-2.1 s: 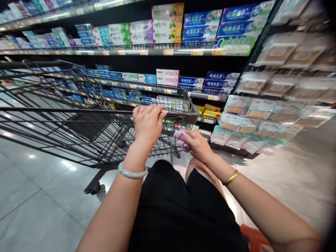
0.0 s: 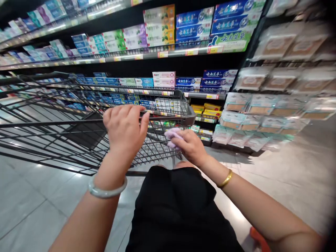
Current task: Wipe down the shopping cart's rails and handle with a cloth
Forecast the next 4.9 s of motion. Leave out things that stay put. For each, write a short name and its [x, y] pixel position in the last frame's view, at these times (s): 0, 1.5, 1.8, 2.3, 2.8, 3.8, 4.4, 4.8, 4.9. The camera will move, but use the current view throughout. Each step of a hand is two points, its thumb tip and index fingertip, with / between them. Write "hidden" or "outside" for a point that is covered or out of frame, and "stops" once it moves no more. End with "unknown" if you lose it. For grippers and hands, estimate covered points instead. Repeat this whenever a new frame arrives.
light purple cloth: hidden [156, 133] [167, 128] [162, 126] [169, 122] [188, 125] [170, 128] [183, 128] [173, 129]
black wire shopping cart: [100, 126] [92, 128] [93, 128] [97, 128] [109, 126] [118, 129] stops
left hand: [149, 118]/[147, 113] [147, 120]/[141, 125] [148, 120]/[144, 124] [155, 117]/[156, 117] [147, 117]/[142, 123] [156, 115]/[152, 121] stops

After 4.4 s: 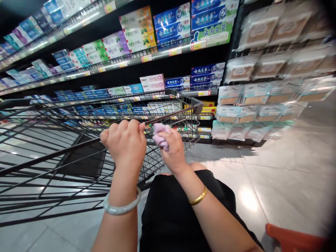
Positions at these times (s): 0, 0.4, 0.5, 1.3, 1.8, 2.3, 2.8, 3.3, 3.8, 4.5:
light purple cloth: [161, 136] [176, 133] [165, 137] [160, 129] [162, 124] [154, 133] [154, 141] [159, 141] [167, 138] [160, 149]
black wire shopping cart: [99, 150] [100, 151] [99, 150] [101, 147] [111, 143] [109, 143] [101, 149] [94, 155] stops
right hand: [168, 141]/[163, 133] [177, 137]/[175, 129] [170, 142]/[165, 134] [165, 135]/[161, 127] [168, 130]/[164, 122] [161, 137]/[154, 131] [162, 145]/[155, 138] [165, 145]/[158, 139] [168, 143]/[164, 137] [166, 149]/[160, 143]

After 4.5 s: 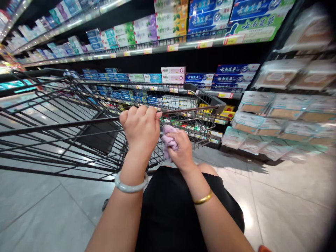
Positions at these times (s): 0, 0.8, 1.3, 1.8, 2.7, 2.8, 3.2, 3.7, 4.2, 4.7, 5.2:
light purple cloth: [170, 140] [190, 132] [186, 134] [179, 136] [184, 135] [169, 141] [179, 137] [180, 138] [181, 137] [174, 140] [165, 142]
left hand: [161, 114]/[155, 118] [161, 114]/[155, 118] [161, 114]/[155, 118] [161, 114]/[155, 118] [161, 114]/[156, 119] [160, 114]/[156, 119] [161, 114]/[156, 118] [161, 114]/[155, 118] [159, 114]/[159, 110] [151, 132]/[151, 125] [154, 127]/[156, 123]
right hand: [176, 142]/[171, 135] [190, 137]/[190, 129] [186, 140]/[184, 132] [181, 141]/[177, 134] [185, 140]/[182, 133] [171, 146]/[167, 140] [178, 143]/[176, 135] [180, 143]/[178, 135] [182, 142]/[180, 135] [176, 145]/[172, 138] [171, 147]/[166, 140]

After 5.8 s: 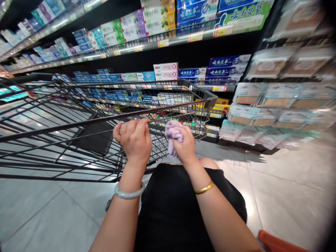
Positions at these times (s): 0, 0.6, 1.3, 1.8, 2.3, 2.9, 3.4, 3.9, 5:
light purple cloth: [173, 134] [182, 132] [159, 148] [177, 138] [168, 141] [176, 137] [172, 138] [171, 143] [178, 147]
black wire shopping cart: [107, 131] [106, 131] [110, 132] [110, 132] [110, 132] [117, 130] [120, 130] [121, 129] [123, 127]
left hand: [147, 125]/[149, 121] [148, 126]/[150, 121] [147, 126]/[150, 121] [147, 126]/[150, 121] [151, 124]/[156, 118] [140, 145]/[140, 136] [144, 148]/[146, 142] [146, 142]/[148, 140] [161, 139]/[161, 133]
right hand: [176, 139]/[172, 131] [182, 137]/[179, 129] [166, 151]/[158, 144] [180, 141]/[176, 134] [171, 145]/[166, 138] [175, 142]/[172, 135] [172, 143]/[169, 137] [173, 144]/[170, 138] [178, 142]/[179, 136]

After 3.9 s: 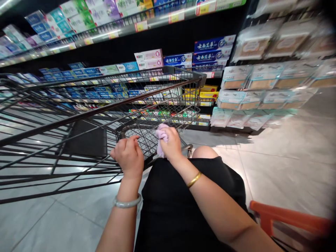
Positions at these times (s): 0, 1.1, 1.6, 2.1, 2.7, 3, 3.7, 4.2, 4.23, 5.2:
light purple cloth: [162, 137] [170, 140] [169, 138] [168, 135] [167, 133] [163, 132] [155, 137] [133, 144] [135, 144] [134, 114]
black wire shopping cart: [104, 130] [106, 126] [110, 125] [111, 126] [110, 125] [111, 124] [111, 125] [105, 125] [106, 125] [68, 132]
left hand: [136, 140]/[138, 137] [152, 134]/[151, 128] [154, 132]/[154, 124] [154, 132]/[154, 124] [155, 132]/[153, 124] [153, 140]/[150, 128] [121, 153]/[118, 141] [120, 155]/[120, 144] [118, 156]/[119, 145] [45, 162]/[43, 147]
right hand: [165, 137]/[160, 132] [170, 135]/[171, 128] unknown

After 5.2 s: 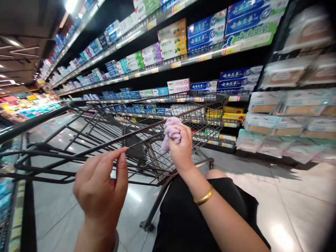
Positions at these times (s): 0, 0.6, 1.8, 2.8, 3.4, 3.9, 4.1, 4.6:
light purple cloth: [172, 132] [129, 141] [155, 149] [152, 163] [164, 158] [169, 160] [167, 162] [178, 172]
black wire shopping cart: [136, 141] [125, 145] [132, 142] [139, 141] [142, 141] [141, 142] stops
left hand: [124, 158]/[125, 149] [113, 142]/[114, 138] [119, 140]/[120, 140] [125, 138]/[124, 138] [125, 139]/[125, 139] stops
right hand: [168, 141]/[164, 132] [142, 144]/[131, 137] [157, 156]/[151, 149] [160, 167]/[153, 161] [167, 164]/[162, 158] [172, 165]/[165, 160] [170, 166]/[164, 162] [178, 167]/[176, 166]

